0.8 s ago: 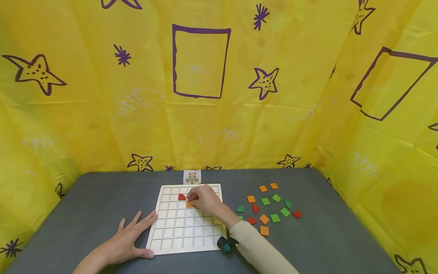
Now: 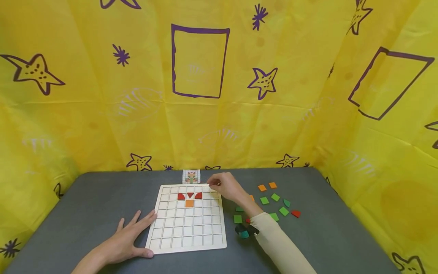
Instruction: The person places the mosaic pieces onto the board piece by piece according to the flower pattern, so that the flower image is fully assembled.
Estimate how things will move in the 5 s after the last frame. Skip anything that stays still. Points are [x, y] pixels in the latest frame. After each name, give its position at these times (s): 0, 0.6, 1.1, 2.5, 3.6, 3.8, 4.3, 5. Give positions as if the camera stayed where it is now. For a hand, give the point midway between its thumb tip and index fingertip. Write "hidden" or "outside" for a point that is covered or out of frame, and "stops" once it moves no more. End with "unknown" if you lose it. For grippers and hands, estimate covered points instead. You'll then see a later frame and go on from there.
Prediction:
orange square tile: [252, 198] [252, 198] [252, 198] [248, 195] [214, 194] [208, 195] [199, 200] [198, 203]
right hand: [206, 187] [231, 188] [245, 196] [245, 193] [208, 192] [203, 193] [192, 199] [191, 202]

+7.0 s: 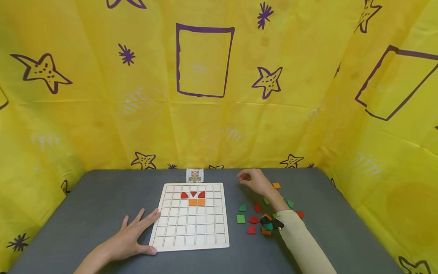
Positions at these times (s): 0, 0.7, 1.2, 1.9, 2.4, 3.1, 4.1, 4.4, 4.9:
orange square tile: [265, 188] [265, 188] [266, 189] [259, 189] [242, 188] [232, 189] [210, 193] [201, 193] [187, 199]
right hand: [237, 181] [260, 186] [263, 189] [256, 187] [240, 187] [228, 187] [205, 191] [196, 193] [183, 197]

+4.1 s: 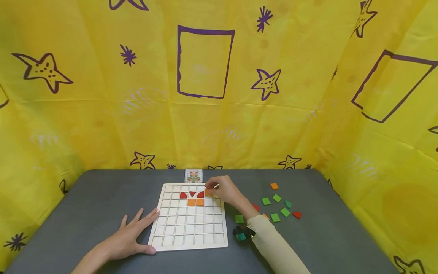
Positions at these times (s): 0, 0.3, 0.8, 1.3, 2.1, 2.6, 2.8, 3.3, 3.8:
orange square tile: [209, 193] [200, 193] [187, 198] [183, 200] stops
right hand: [204, 191] [195, 193] [182, 197] [178, 199] [178, 202] [188, 196] [199, 190] [225, 187] [249, 181]

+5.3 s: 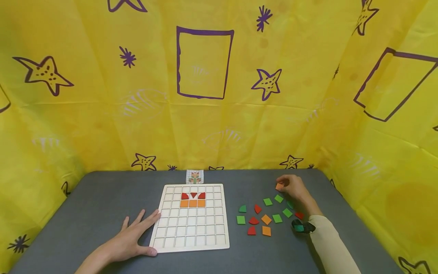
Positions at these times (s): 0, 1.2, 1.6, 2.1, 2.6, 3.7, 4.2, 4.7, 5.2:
orange square tile: [279, 186] [262, 185] [252, 186] [237, 188] [224, 193] [196, 207] [192, 211] stops
right hand: [277, 187] [260, 183] [249, 184] [232, 186] [219, 192] [190, 206] [185, 211] stops

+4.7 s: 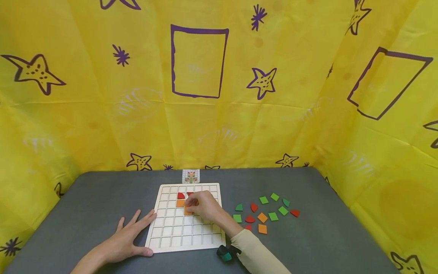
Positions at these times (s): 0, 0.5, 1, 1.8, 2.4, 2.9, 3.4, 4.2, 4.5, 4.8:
dark green quarter-circle tile: [285, 202] [285, 202] [285, 202] [285, 202] [285, 202] [285, 202] [285, 201] [284, 199] [279, 193] [267, 190]
right hand: [182, 211] [182, 212] [193, 204] [236, 193] [263, 193] [280, 200] [281, 203] [280, 199] [274, 194] [263, 192]

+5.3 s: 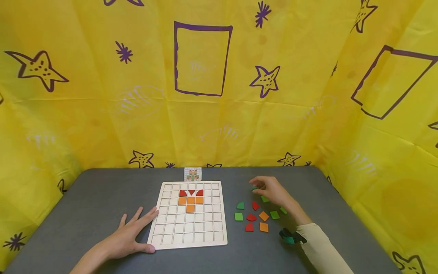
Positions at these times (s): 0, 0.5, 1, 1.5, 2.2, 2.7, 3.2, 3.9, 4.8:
dark green quarter-circle tile: [254, 187] [241, 189] [228, 193] [216, 199] [202, 206] [199, 208] stops
right hand: [249, 190] [236, 190] [224, 193] [212, 197] [197, 205] [194, 207] [194, 208] [201, 206] [237, 202]

